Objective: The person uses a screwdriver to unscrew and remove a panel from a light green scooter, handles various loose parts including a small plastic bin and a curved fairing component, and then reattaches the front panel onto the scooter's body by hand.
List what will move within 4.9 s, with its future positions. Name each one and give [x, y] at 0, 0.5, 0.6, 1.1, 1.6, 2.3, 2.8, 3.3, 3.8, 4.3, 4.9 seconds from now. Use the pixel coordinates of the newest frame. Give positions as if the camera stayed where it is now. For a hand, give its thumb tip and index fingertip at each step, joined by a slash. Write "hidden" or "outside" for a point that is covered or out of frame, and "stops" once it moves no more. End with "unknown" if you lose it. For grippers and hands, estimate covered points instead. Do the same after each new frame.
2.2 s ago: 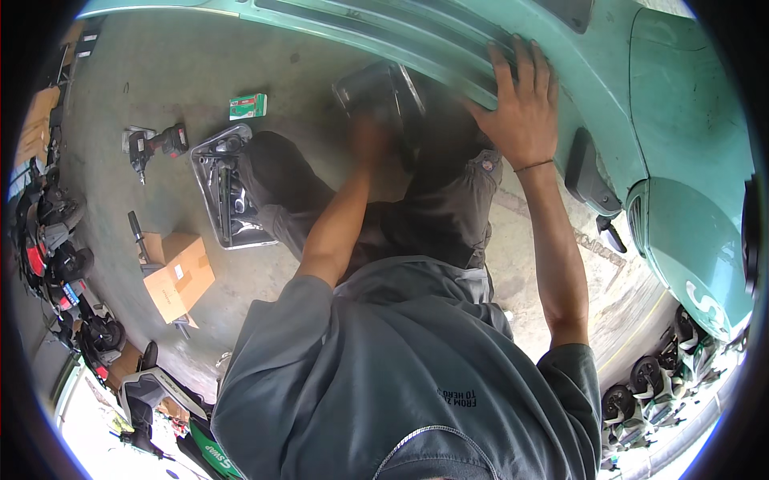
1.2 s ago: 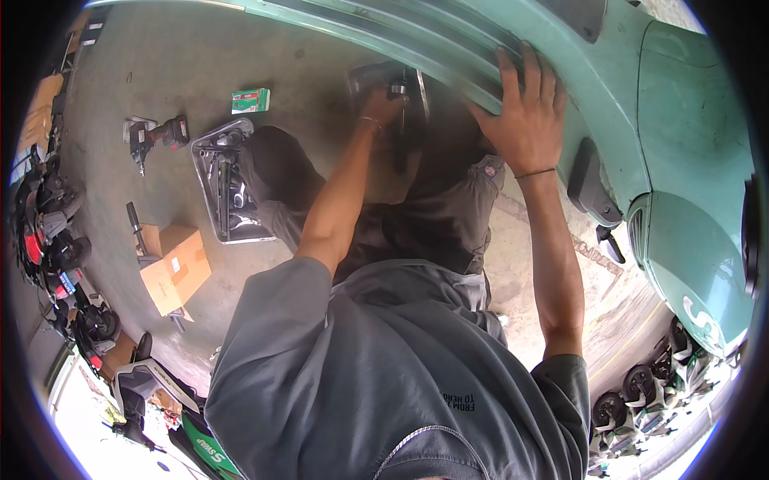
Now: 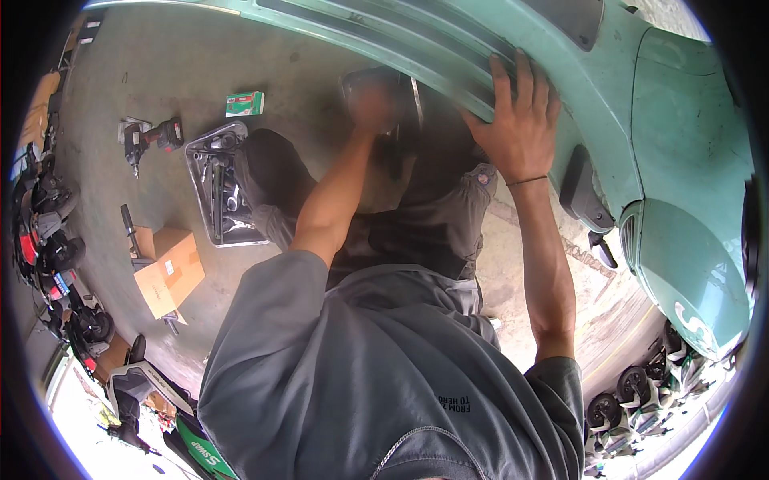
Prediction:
left hand: [388, 96]/[388, 91] [384, 110]/[377, 98] [386, 109]/[379, 97] [384, 104]/[378, 98] [383, 102]/[374, 94] [388, 103]/[385, 99] [397, 108]/[395, 101] [370, 99]/[361, 100] [355, 93]/[353, 95] [374, 95]/[369, 94] [368, 79]/[365, 78]

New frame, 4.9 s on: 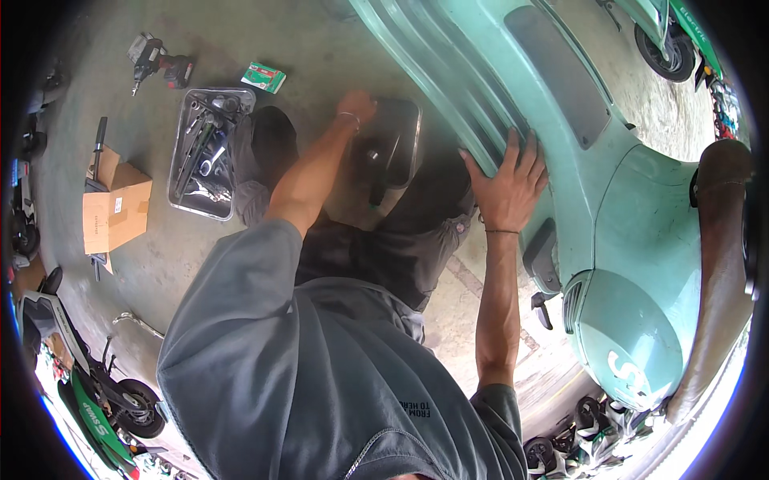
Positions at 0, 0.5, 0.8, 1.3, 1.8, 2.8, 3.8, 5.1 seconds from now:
green and black screwdriver: [380, 187] [380, 187] [380, 187] [380, 187] [383, 171] [335, 336] hidden hidden
left hand: [374, 105]/[371, 102] [366, 122]/[366, 123] [369, 122]/[367, 123] [348, 111]/[356, 111] [262, 151]/[270, 150] [231, 374]/[246, 365] unknown
right hand: [469, 155]/[516, 133] [463, 154]/[512, 130] [462, 154]/[512, 129] [367, 189]/[382, 155] [354, 183]/[392, 170] [314, 378]/[321, 344] unknown

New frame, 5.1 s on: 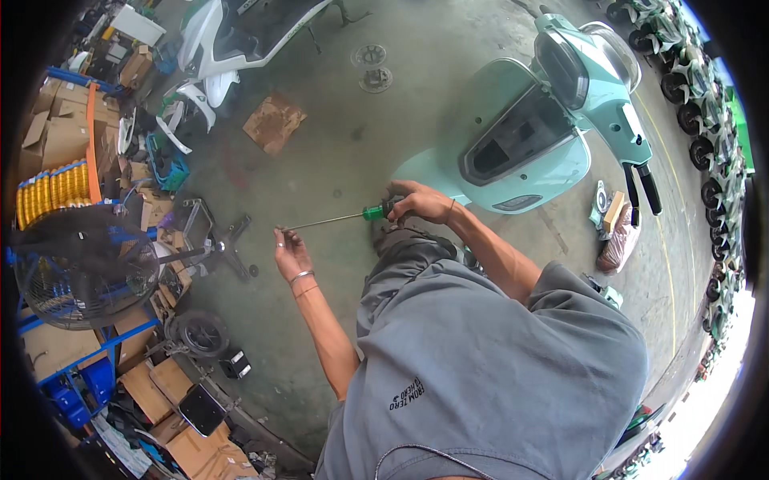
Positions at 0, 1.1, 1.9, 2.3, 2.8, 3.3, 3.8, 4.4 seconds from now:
green and black screwdriver: [364, 215] [432, 192] [462, 153] [489, 143] [500, 131] [504, 130] [503, 138] [504, 147]
left hand: [274, 235]/[279, 230] [496, 126]/[492, 133] [536, 110]/[536, 120] [543, 116]/[539, 126] [545, 114]/[540, 122] [545, 113]/[540, 126] [546, 111]/[542, 128] [545, 126]/[542, 128]
right hand: [393, 217]/[387, 208] [409, 204]/[426, 212] [427, 151]/[443, 161] [462, 142]/[478, 157] [476, 128]/[492, 146] [477, 121]/[491, 141] [470, 129]/[486, 145] [475, 149]/[488, 159]

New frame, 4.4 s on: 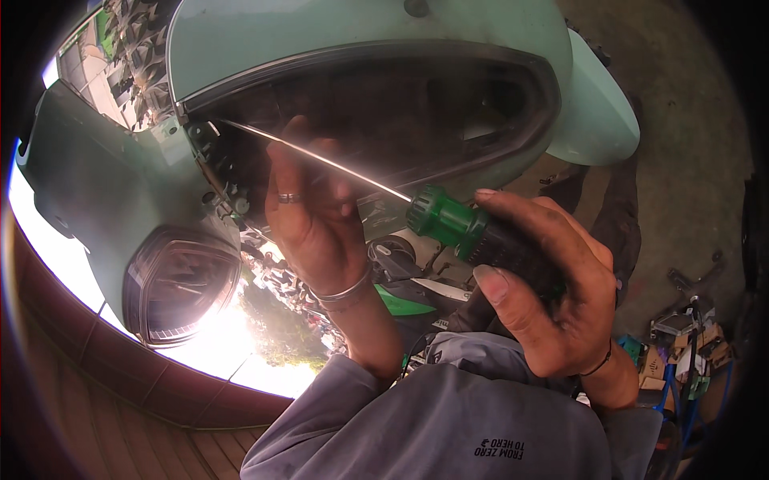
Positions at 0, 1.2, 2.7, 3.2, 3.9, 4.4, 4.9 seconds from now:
green and black screwdriver: [418, 205] [446, 101] [447, 99] [433, 119] [435, 116] [422, 124] [419, 131]
left hand: [265, 156]/[291, 122] [272, 110]/[301, 76] [253, 116]/[294, 78] [271, 116]/[306, 79] [276, 117]/[303, 89] [274, 124]/[297, 95] [275, 126]/[305, 92]
right hand: [496, 282]/[495, 199] [593, 171]/[585, 69] [654, 116]/[606, 29] [567, 144]/[550, 72] [499, 144]/[478, 87] [479, 170]/[455, 114] [485, 137]/[450, 104]

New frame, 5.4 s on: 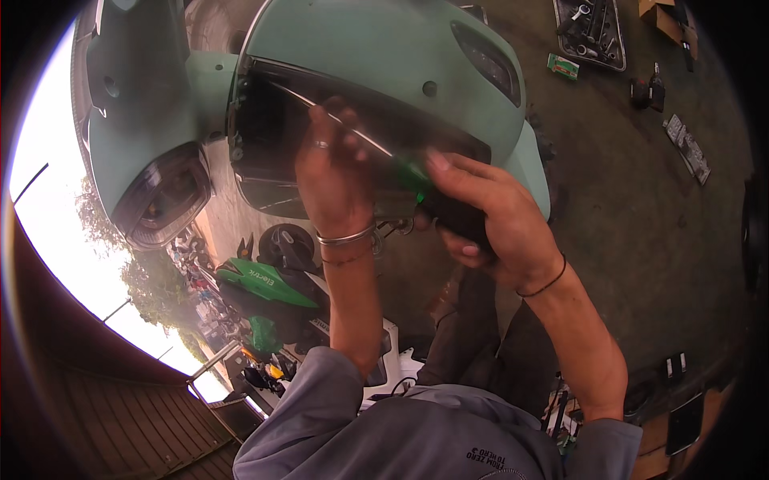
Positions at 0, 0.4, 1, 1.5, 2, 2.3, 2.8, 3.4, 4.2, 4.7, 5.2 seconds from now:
green and black screwdriver: [399, 162] [400, 159] [392, 172] [391, 173] [401, 163] [407, 154] [447, 274] [442, 286] [425, 282] [416, 271] [379, 256]
left hand: [309, 109]/[331, 100] [308, 110]/[329, 98] [306, 115]/[332, 99] [335, 183]/[343, 152] [314, 178]/[320, 145] [304, 175]/[310, 139] [270, 156]/[279, 128] [284, 162]/[296, 132] [270, 170]/[289, 137] [264, 210]/[299, 187] [289, 190]/[227, 162]
right hand: [431, 172]/[418, 164] [434, 169]/[417, 161] [405, 203]/[419, 152] [401, 192]/[409, 161] [416, 204]/[413, 151] [405, 194]/[422, 153] [454, 303]/[463, 259] [453, 309]/[454, 277] [441, 315]/[453, 274] [424, 301]/[435, 266] [386, 286]/[398, 253]

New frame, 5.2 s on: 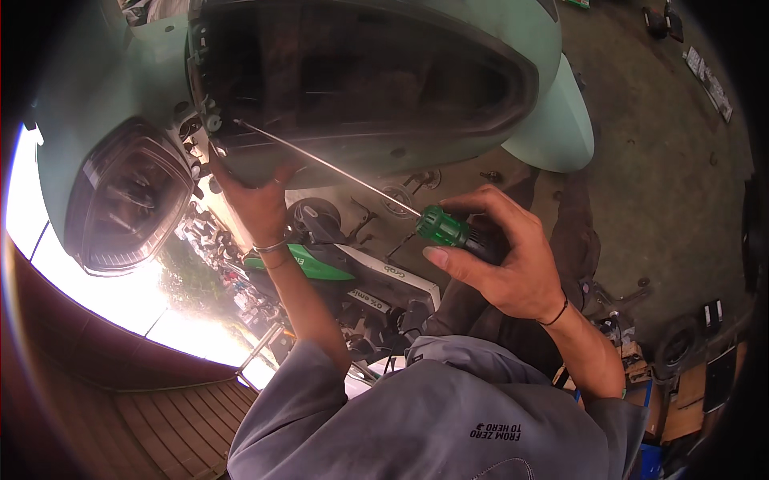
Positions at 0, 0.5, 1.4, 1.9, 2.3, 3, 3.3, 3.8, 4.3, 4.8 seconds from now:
green and black screwdriver: [424, 218] [407, 211] [416, 199] [409, 199] [414, 194] [408, 192] [421, 175] [407, 189] [411, 191] [423, 196]
left hand: [295, 158]/[215, 143] [296, 156]/[224, 140] [298, 154]/[224, 143] [297, 154]/[221, 145] [298, 154]/[221, 143] [301, 157]/[223, 142] [298, 157]/[220, 149] [292, 157]/[216, 154] [295, 158]/[218, 149] [312, 156]/[242, 133]
right hand: [439, 257]/[448, 210] [421, 248]/[432, 202] [480, 174]/[457, 185] [457, 214]/[449, 189] [470, 190]/[458, 191] [446, 247]/[455, 190] [465, 244]/[489, 180] [483, 227]/[521, 162] [482, 247]/[517, 186] [474, 246]/[489, 204]

